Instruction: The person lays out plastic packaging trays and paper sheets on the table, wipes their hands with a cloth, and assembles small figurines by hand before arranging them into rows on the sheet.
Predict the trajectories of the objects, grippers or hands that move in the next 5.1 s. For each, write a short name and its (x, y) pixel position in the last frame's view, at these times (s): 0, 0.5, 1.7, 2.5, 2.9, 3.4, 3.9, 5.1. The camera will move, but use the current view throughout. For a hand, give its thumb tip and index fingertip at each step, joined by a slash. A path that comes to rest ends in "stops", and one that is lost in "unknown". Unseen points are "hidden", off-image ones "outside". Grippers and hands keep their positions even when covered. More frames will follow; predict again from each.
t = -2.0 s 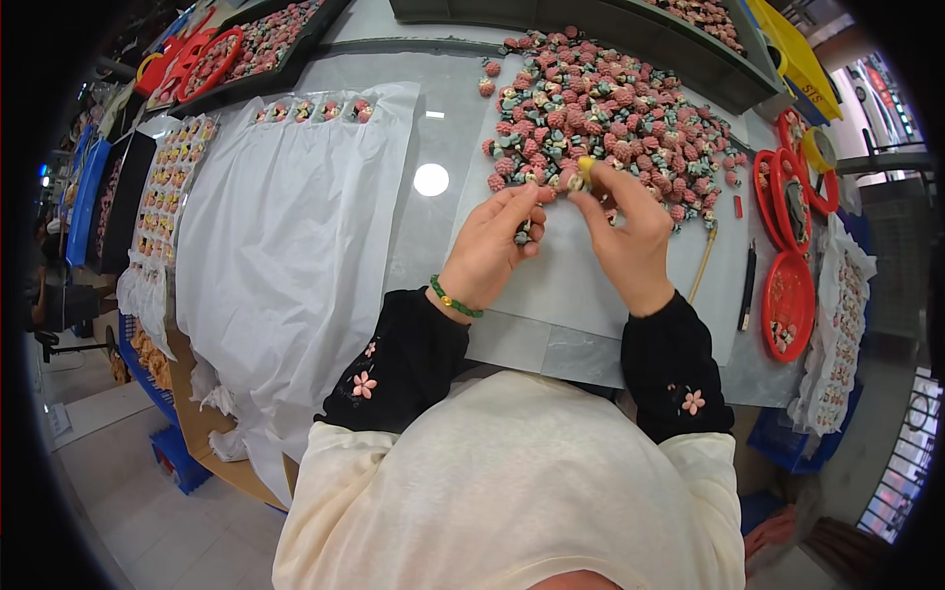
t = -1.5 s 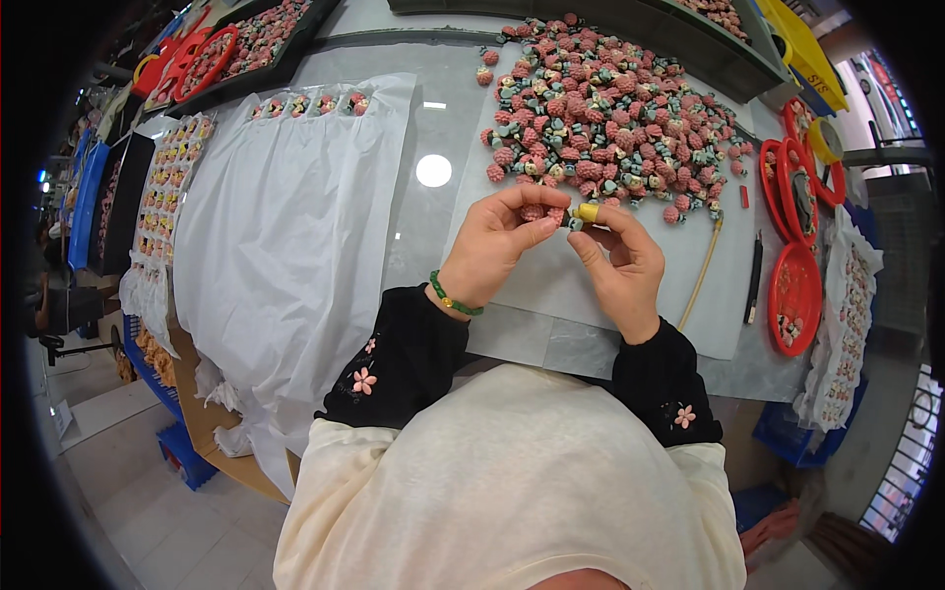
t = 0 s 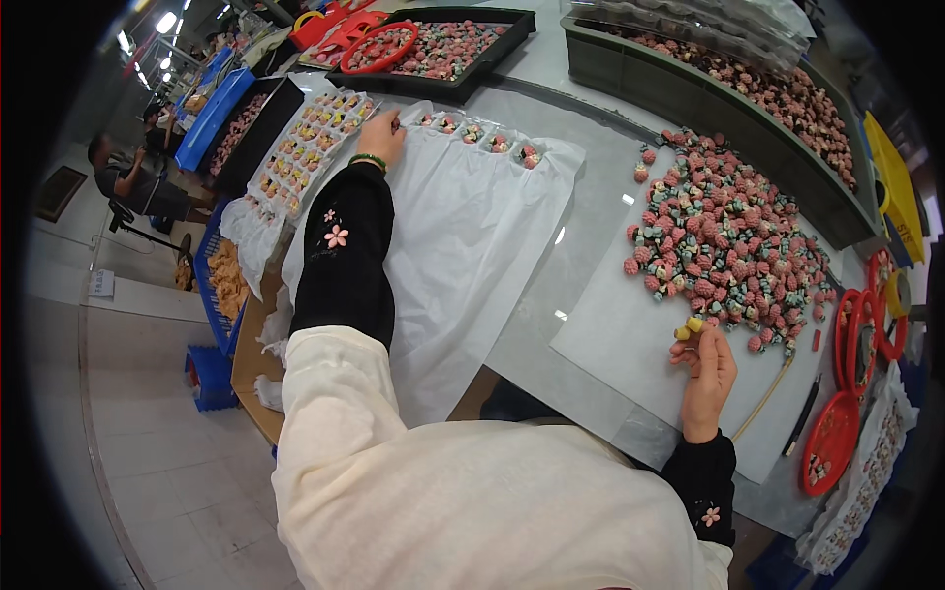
pink and teal figurine: (396, 124) hidden (415, 135) stops
pink and teal figurine: hidden hidden (674, 331) (675, 329) (661, 318) (693, 315) (679, 325) (620, 274)
left hand: (406, 129)/(401, 112) (419, 136)/(403, 126) (670, 308)/(677, 308) (664, 315)/(675, 307) (653, 298)/(665, 297) (667, 307)/(673, 290) (668, 317)/(680, 303) (625, 284)/(634, 243)
right hand: (712, 334)/(691, 324) (683, 326)/(685, 311) (685, 329)/(684, 318) (668, 342)/(693, 322) (693, 330)/(706, 316) (687, 316)/(692, 303) (671, 340)/(694, 309) (695, 335)/(680, 327)

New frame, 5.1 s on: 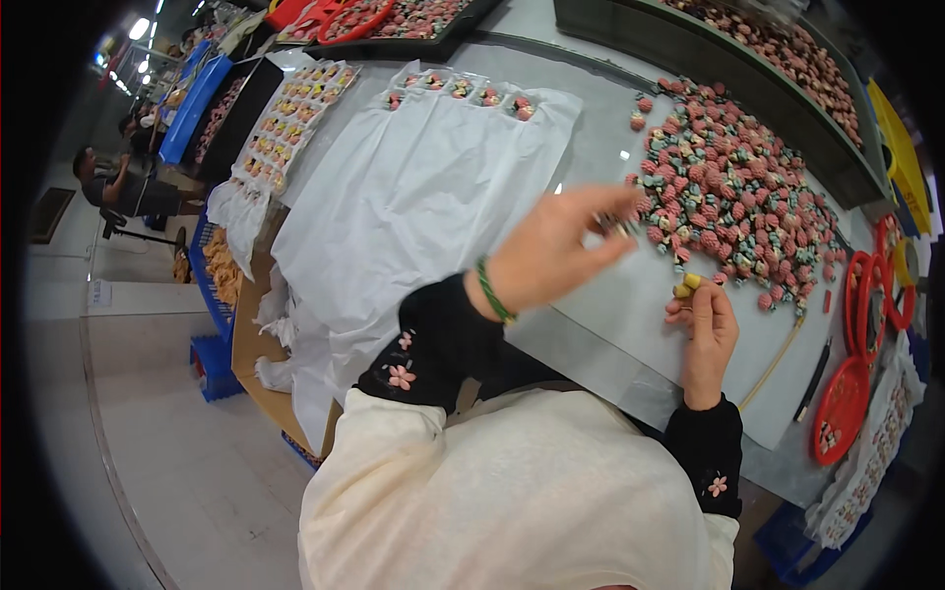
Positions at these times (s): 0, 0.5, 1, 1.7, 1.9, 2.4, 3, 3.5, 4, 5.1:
pink and teal figurine: (617, 224) (410, 84) (418, 105) stops
pink and teal figurine: hidden hidden (659, 234) (688, 268) (682, 271) (672, 257) (671, 246) (649, 253) hidden (657, 254)
pink and teal figurine: hidden hidden hidden hidden hidden hidden hidden (703, 212) (680, 264) (684, 265)
pink and teal figurine: hidden hidden hidden hidden hidden (691, 268) (700, 273) (708, 277) stops
left hand: (624, 237)/(631, 192) (428, 103)/(415, 97) (580, 110)/(570, 79) (682, 261)/(689, 245) (675, 258)/(680, 245) (665, 247)/(673, 232) (660, 234)/(675, 225) (651, 213)/(674, 224) (672, 244)/(684, 246) (673, 267)/(687, 240)
right hand: (701, 291)/(685, 283) (691, 287)/(675, 281) (662, 246)/(665, 218) (700, 273)/(696, 260) (687, 281)/(694, 261) (680, 289)/(706, 264) (687, 264)/(706, 240) (705, 231)/(720, 201) (688, 279)/(692, 265) (688, 285)/(717, 255)

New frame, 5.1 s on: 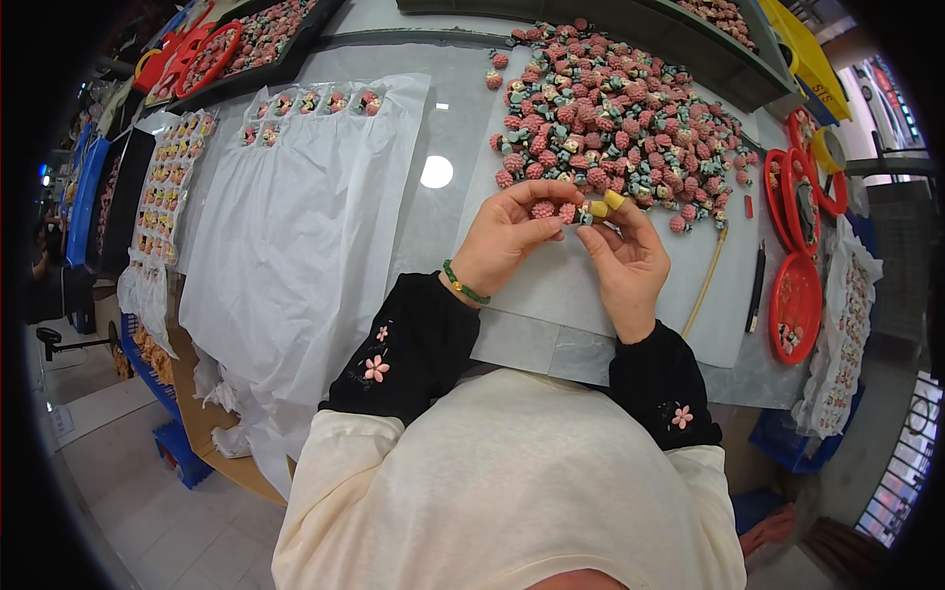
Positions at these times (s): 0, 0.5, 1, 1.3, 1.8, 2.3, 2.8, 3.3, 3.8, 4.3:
black craft knife: (756, 288) (756, 288) (756, 288) (756, 288) (761, 272) (771, 252) (653, 242) (672, 235) stops
left hand: (562, 220)/(572, 188) (561, 215)/(577, 192) (568, 221)/(577, 200) (573, 225)/(582, 213) (573, 226)/(585, 207) (563, 215)/(571, 196) stops
right hand: (586, 233)/(610, 193) (596, 227)/(614, 195) (593, 228)/(609, 194) (597, 229)/(613, 197) (752, 270)/(764, 255) (770, 262)/(785, 236) (616, 225)/(620, 204) (606, 228)/(608, 208) (610, 229)/(608, 210) (602, 229)/(608, 220)

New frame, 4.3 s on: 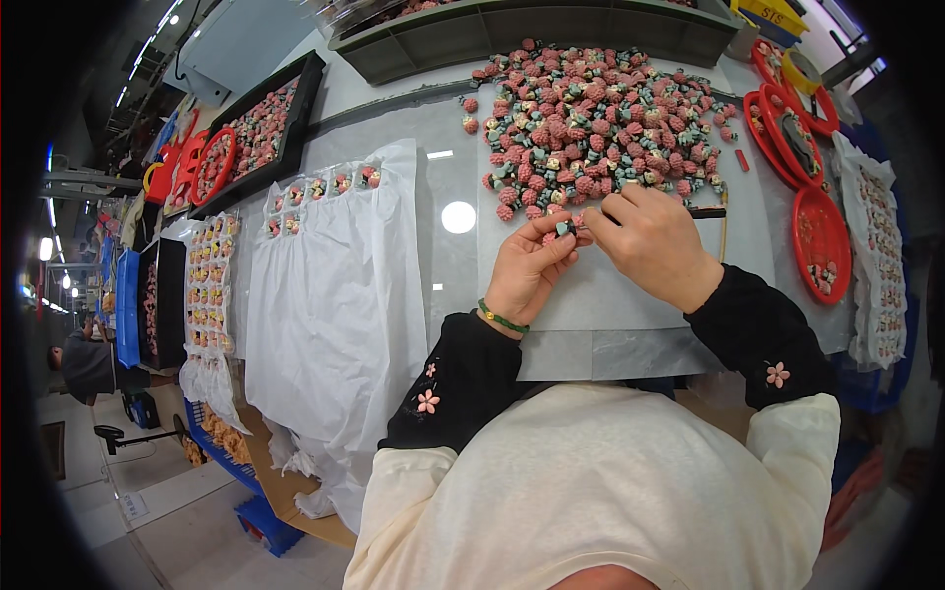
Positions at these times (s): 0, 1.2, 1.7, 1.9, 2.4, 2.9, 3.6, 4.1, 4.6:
black craft knife: (661, 214) (771, 226) stops
pink and teal figurine: (564, 229) (614, 243) (576, 244) (578, 218) (576, 225) (432, 216) (346, 218) (312, 221) (312, 221)
left hand: (566, 237)/(567, 215) (599, 252)/(609, 238) (570, 248)/(574, 222) (560, 223)/(566, 188) (570, 226)/(564, 193) (462, 205)/(451, 167) (344, 200)/(316, 193) (522, 213)/(525, 173) (570, 279)/(571, 244)
right hand: (601, 231)/(603, 221) (655, 238)/(647, 213) (602, 244)/(593, 228) (625, 197)/(624, 177) (591, 227)/(591, 213) (598, 224)/(584, 221) (578, 240)/(572, 220) (608, 221)/(593, 198) (576, 318)/(578, 297)

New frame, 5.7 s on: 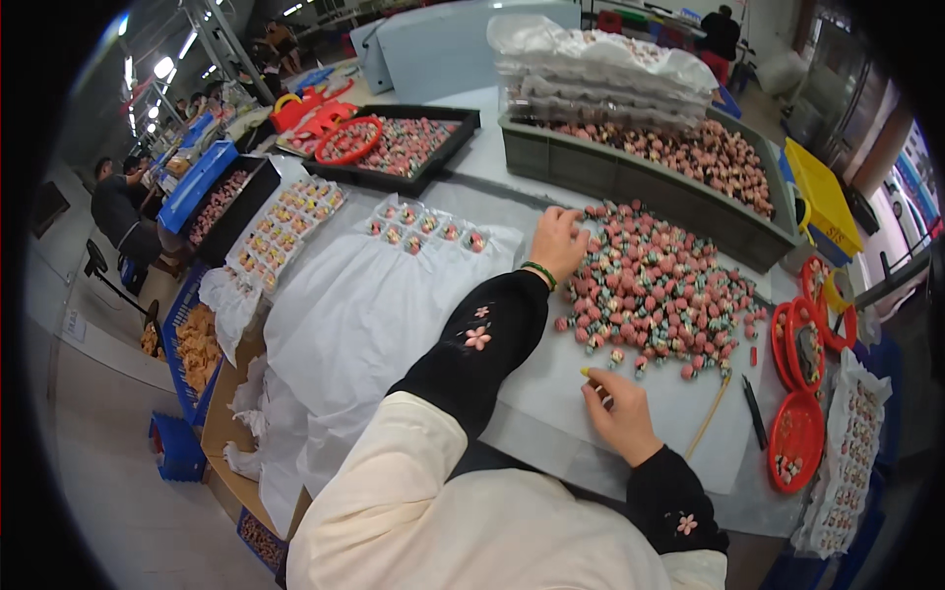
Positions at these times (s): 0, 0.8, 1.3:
left hand: (583, 236)/(580, 220) (546, 290)/(543, 272) (573, 287)/(568, 263)

